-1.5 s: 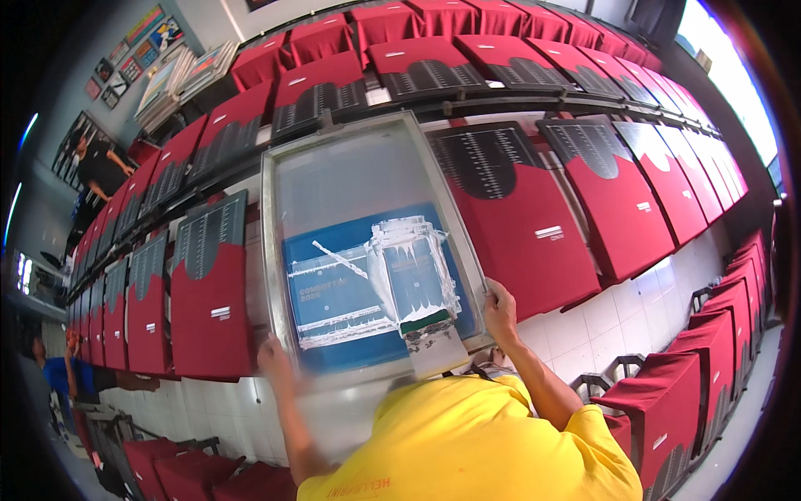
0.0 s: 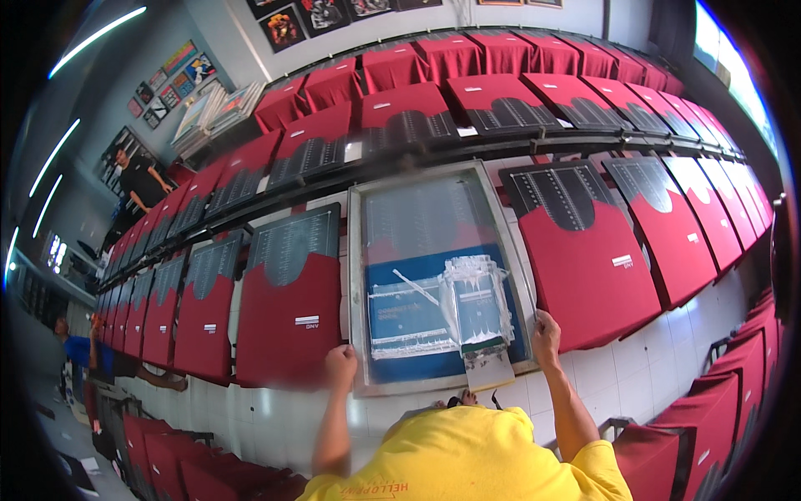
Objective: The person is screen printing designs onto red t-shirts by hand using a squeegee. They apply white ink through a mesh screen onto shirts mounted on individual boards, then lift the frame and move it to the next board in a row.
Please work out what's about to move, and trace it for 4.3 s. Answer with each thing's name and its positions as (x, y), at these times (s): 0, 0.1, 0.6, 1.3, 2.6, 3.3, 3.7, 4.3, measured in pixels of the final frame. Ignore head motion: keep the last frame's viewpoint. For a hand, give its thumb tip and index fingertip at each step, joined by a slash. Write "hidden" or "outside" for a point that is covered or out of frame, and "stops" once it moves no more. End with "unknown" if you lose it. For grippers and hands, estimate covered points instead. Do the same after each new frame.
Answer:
squeegee with green blade: (487, 362) (487, 362) (489, 352) (470, 275) (493, 361) (500, 368) (496, 362) (493, 368)
left hand: (348, 344)/(348, 346) (350, 343)/(348, 343) (474, 372)/(479, 352) (455, 287)/(461, 272) (352, 339)/(352, 348) (357, 345)/(359, 359) (353, 342)/(354, 350) (352, 345)/(352, 353)
right hand: (538, 321)/(537, 311) (533, 327)/(540, 310) (507, 367)/(500, 350) (488, 283)/(482, 271) (540, 323)/(539, 312) (555, 328)/(554, 317) (550, 323)/(549, 310) (547, 329)/(546, 314)

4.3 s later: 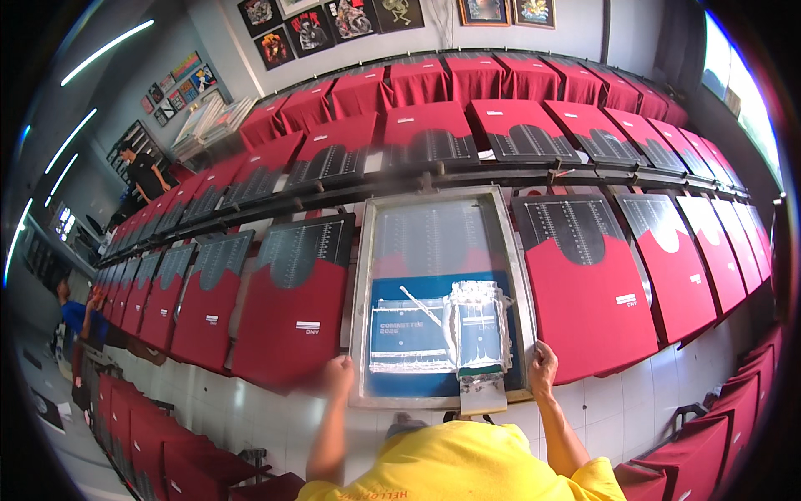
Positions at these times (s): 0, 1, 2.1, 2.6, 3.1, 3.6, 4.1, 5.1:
left hand: (348, 356)/(347, 363) (466, 403)/(474, 384) (463, 413)/(471, 394) (356, 351)/(350, 358) (336, 350)/(340, 365) (349, 348)/(350, 357) stops
right hand: (537, 357)/(537, 343) (496, 396)/(491, 383) (483, 414)/(487, 385) (532, 356)/(540, 343) (537, 357)/(540, 341) (543, 365)/(545, 349) (544, 362)/(545, 344) (539, 359)/(545, 343)

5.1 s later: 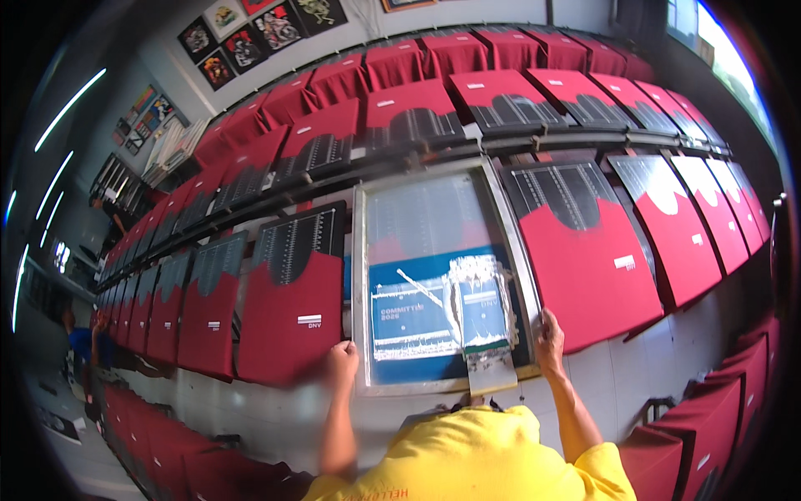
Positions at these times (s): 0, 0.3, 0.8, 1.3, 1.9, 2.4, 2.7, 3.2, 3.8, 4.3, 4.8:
metal screen printing frame with blue mesh: (434, 269) (438, 275) (438, 275) (438, 275) (438, 275) (441, 276) (435, 274) (438, 278) (550, 254) (557, 247) (552, 247)
squeegee with green blade: (489, 367) (490, 365) (492, 367) (472, 280) (491, 364) (492, 361) (493, 361) (505, 365) (608, 332) (607, 321) (598, 325)
left hand: (349, 343)/(348, 347) (395, 364)/(399, 356) (479, 383)/(485, 364) (455, 286)/(459, 276) (474, 390)/(480, 370) (383, 347)/(369, 339) (359, 335)/(358, 345) (349, 333)/(358, 353) (485, 323)/(482, 341) (492, 309)/(488, 324) (479, 314)/(476, 327)
right hand: (539, 329)/(543, 312) (506, 392)/(498, 359) (510, 376)/(504, 361) (487, 286)/(482, 276) (496, 391)/(497, 361) (537, 329)/(545, 310) (538, 322)/(540, 312) (554, 324)/(552, 308) (631, 293)/(629, 283) (630, 285)/(628, 276) (627, 288)/(624, 278)

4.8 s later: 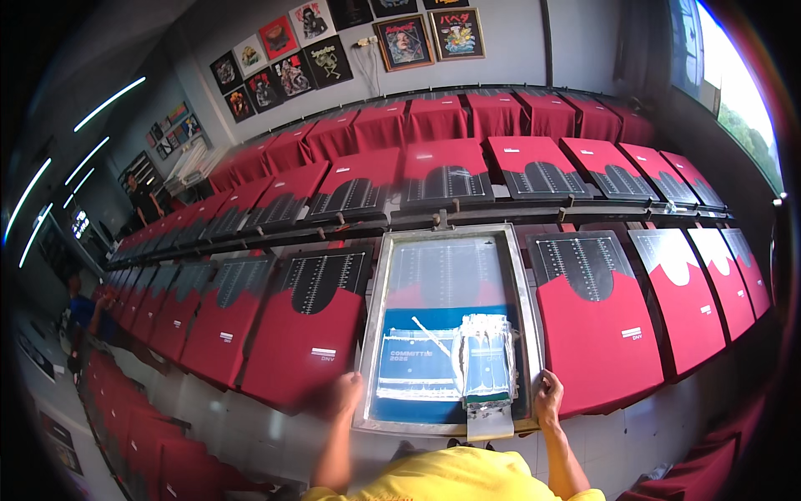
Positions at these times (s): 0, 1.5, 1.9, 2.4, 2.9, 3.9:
squeegee with green blade: (488, 417) (495, 391) (491, 342) (487, 393) (487, 402) (483, 402)
left hand: (358, 372)/(356, 382) (463, 434)/(474, 446) (463, 440)/(468, 450) (457, 440)/(463, 446) (467, 419)/(470, 403) (471, 414)/(479, 395)
right hand: (544, 384)/(544, 372) (507, 402)/(504, 383) (503, 349)/(502, 337) (502, 397)/(501, 383) (505, 412)/(500, 400) (501, 416)/(498, 394)

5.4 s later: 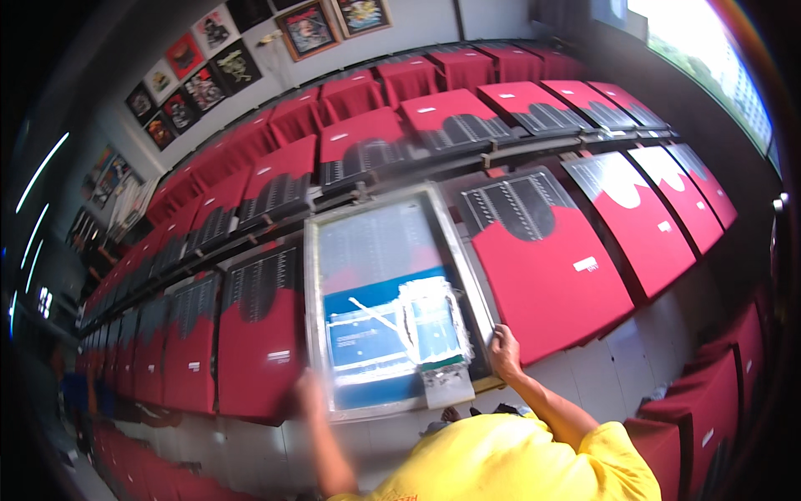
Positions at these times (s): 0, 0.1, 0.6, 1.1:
metal screen printing frame with blue mesh: (390, 297) (395, 297) (483, 278) (542, 259)
squeegee with green blade: (447, 381) (447, 382) (547, 362) (604, 328)
left hand: (307, 367)/(314, 375) (297, 367)/(304, 374) (386, 367)/(390, 378) (466, 340)/(459, 351)
right hand: (497, 335)/(496, 327) (496, 336)/(496, 327) (586, 311)/(585, 298) (628, 284)/(623, 276)

